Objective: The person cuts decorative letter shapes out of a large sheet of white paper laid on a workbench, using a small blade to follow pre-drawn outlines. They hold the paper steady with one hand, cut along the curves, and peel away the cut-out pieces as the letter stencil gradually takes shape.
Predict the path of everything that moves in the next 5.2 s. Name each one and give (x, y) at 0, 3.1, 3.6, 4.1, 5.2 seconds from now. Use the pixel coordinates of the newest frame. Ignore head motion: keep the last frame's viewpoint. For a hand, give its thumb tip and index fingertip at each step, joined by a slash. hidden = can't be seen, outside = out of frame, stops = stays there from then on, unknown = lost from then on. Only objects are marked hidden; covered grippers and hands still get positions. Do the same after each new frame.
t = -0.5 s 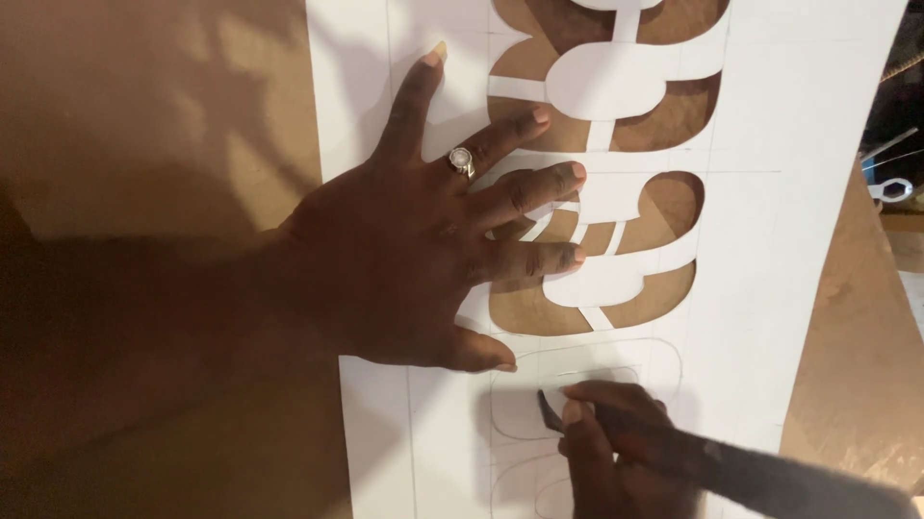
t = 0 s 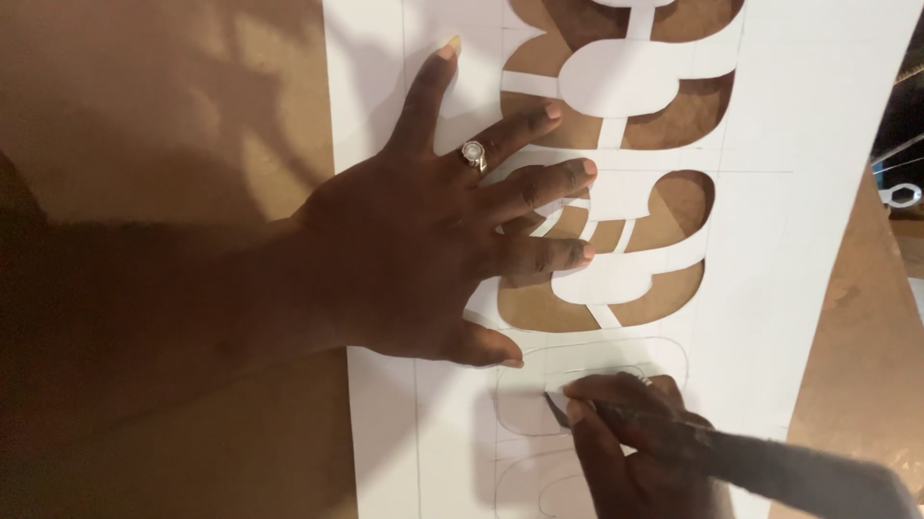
long metal cutting blade: (729, 457) outside outside outside outside
small white paper piece: hidden (542, 505) (555, 471) (556, 467) (539, 467)
left hand: (511, 359)/(580, 253) (484, 406)/(563, 372) (498, 398)/(558, 364) (496, 394)/(565, 364) (483, 400)/(547, 370)
right hand: (580, 409)/(571, 399) (579, 511)/(566, 517) (587, 486)/(575, 494) (594, 472)/(576, 487) (578, 461)/(555, 490)

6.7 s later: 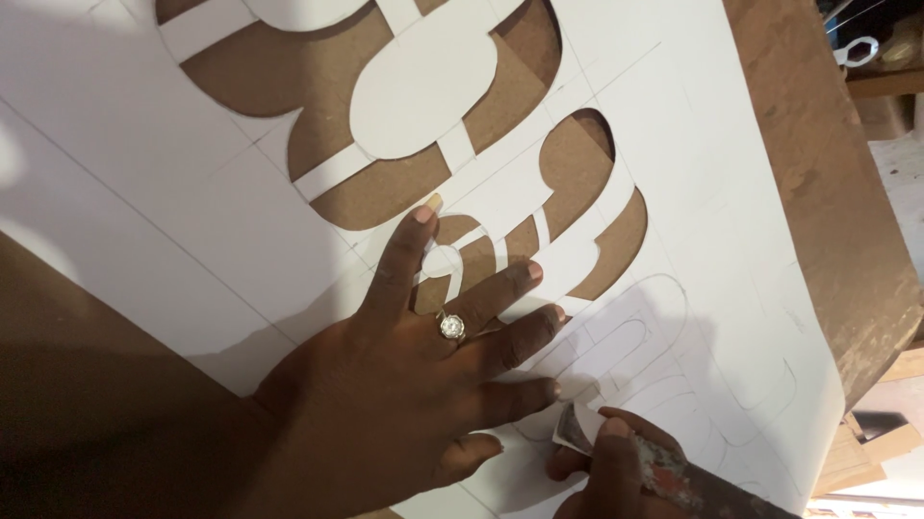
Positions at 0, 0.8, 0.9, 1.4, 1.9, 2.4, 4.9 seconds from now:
long metal cutting blade: (686, 484) (707, 476) (709, 480) (732, 476) (718, 485) (698, 488) hidden
large white paper stencil sheet: (514, 219) (514, 219) (514, 219) (514, 219) (514, 219) (514, 219) (590, 415)
small white paper piece: (588, 421) (625, 421) (625, 421) (628, 418) (613, 425) (606, 431) hidden
left hand: (501, 456)/(533, 396) (499, 463)/(557, 384) (501, 461)/(557, 383) (500, 456)/(553, 386) (501, 454)/(547, 390) (507, 458)/(540, 396) (495, 517)/(555, 439)
right hand: (623, 409)/(612, 424) (661, 427)/(652, 423) (663, 426)/(652, 424) (657, 406)/(658, 423) (644, 407)/(639, 429) (639, 416)/(628, 431) unknown

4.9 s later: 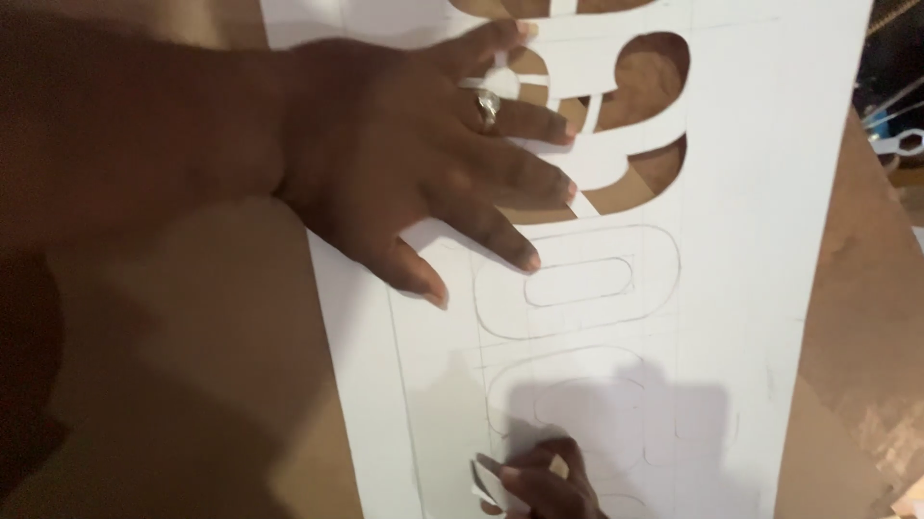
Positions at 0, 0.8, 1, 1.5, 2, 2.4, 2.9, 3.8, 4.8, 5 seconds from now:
long metal cutting blade: hidden (667, 332) (699, 333) (691, 320) (672, 329) (667, 303) (656, 307) (649, 265) (695, 342) (687, 357)
large white paper stencil sheet: (577, 231) (580, 177) stops
small white paper piece: hidden (494, 291) (508, 299) (522, 302) (513, 300) (518, 288) (515, 270) (512, 293) (621, 319) (611, 333)
left hand: (438, 302)/(529, 260) (467, 255)/(473, 238) (482, 290)/(478, 266) (516, 289)/(482, 304) (513, 282)/(474, 300) (507, 311)/(515, 271) (496, 309)/(519, 250) (505, 309)/(492, 307) (494, 285)/(489, 264) (460, 265)/(468, 246)

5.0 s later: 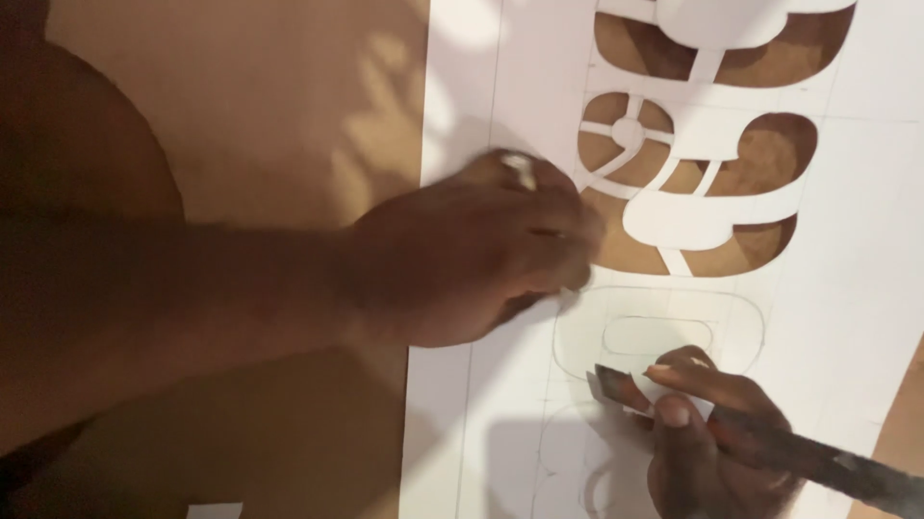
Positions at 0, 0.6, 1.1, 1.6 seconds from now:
long metal cutting blade: (762, 445) (771, 459) (784, 507) (709, 350)
large white paper stencil sheet: (668, 238) (656, 249) (661, 307) (651, 278)
small white paper piece: (679, 399) (662, 395) (645, 437) (596, 353)
left hand: (548, 296)/(564, 280) (422, 176)/(399, 172) (437, 203)/(401, 133) (488, 321)/(442, 145)
right hand: (674, 395)/(662, 383) (652, 395)/(655, 375) (647, 444)/(638, 420) (595, 356)/(586, 346)

